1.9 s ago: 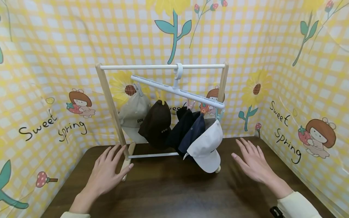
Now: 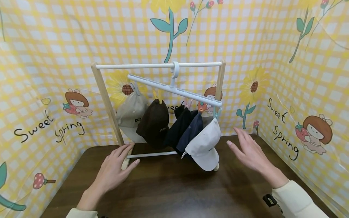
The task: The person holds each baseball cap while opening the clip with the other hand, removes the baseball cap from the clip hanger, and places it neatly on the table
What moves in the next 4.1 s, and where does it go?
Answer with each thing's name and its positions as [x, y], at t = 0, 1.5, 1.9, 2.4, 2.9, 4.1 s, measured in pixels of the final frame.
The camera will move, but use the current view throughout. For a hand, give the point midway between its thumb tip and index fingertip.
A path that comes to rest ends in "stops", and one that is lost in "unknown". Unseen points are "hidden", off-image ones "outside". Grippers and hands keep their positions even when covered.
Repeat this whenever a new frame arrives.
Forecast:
left hand: [133, 151] [143, 150] [146, 150] [149, 149] [153, 148] [162, 145]
right hand: [224, 134] [220, 124] [219, 121] [218, 119] [216, 116] [214, 112]

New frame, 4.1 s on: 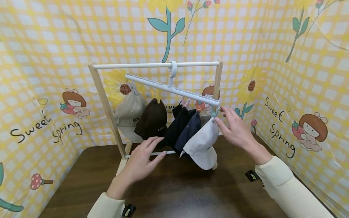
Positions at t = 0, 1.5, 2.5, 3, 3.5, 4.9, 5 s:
left hand: [160, 145] [167, 144] [176, 145] [178, 146] [180, 147] [185, 150] [185, 150]
right hand: [211, 112] [209, 110] [208, 111] [207, 114] stops

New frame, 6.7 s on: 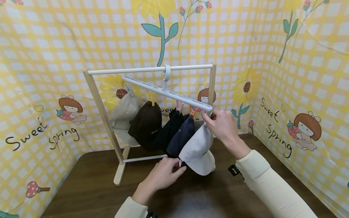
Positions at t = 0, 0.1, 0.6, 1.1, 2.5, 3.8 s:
left hand: [178, 169] [178, 171] [184, 170] [185, 168] [186, 161] [185, 160]

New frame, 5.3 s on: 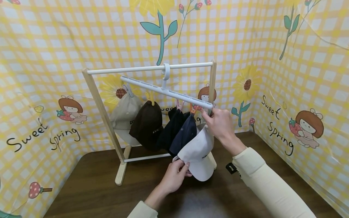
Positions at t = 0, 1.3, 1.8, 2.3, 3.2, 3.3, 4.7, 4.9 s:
white baseball cap: [198, 154] [208, 166] [213, 171] [218, 177] [229, 184] stops
navy blue baseball cap: [184, 135] [184, 135] [184, 135] [184, 135] [184, 135] [184, 135] [193, 135] [193, 134]
left hand: [185, 163] [191, 171] [194, 173] [196, 178] [199, 179] [199, 179] [189, 151] [189, 148]

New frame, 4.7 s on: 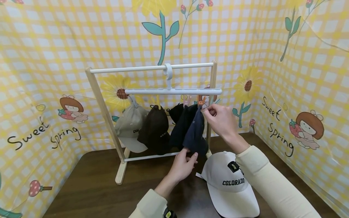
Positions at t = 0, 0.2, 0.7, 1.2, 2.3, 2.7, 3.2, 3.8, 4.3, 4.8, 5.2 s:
navy blue baseball cap: [195, 134] [195, 134] [196, 134] [195, 137] [192, 140] [190, 141] [189, 142] [186, 143] [187, 143] [186, 145] [185, 147]
left hand: [190, 151] [190, 148] [189, 151] [189, 155] [185, 154] [182, 153] [180, 154] [177, 154] [178, 156] [176, 158] [174, 160]
right hand: [199, 110] [198, 111] [197, 106] [192, 106] [190, 106] stops

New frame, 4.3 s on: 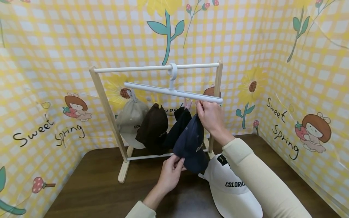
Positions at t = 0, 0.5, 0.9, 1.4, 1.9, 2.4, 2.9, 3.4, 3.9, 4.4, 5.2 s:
navy blue baseball cap: [191, 144] [190, 146] [189, 148] [190, 152] [193, 158] [194, 163] [194, 167] [197, 174] [196, 177] [194, 183] [193, 185]
left hand: [181, 156] [179, 158] [177, 160] [177, 162] [178, 168] [178, 171] [178, 175] [180, 179] [178, 182] [175, 187] [170, 192]

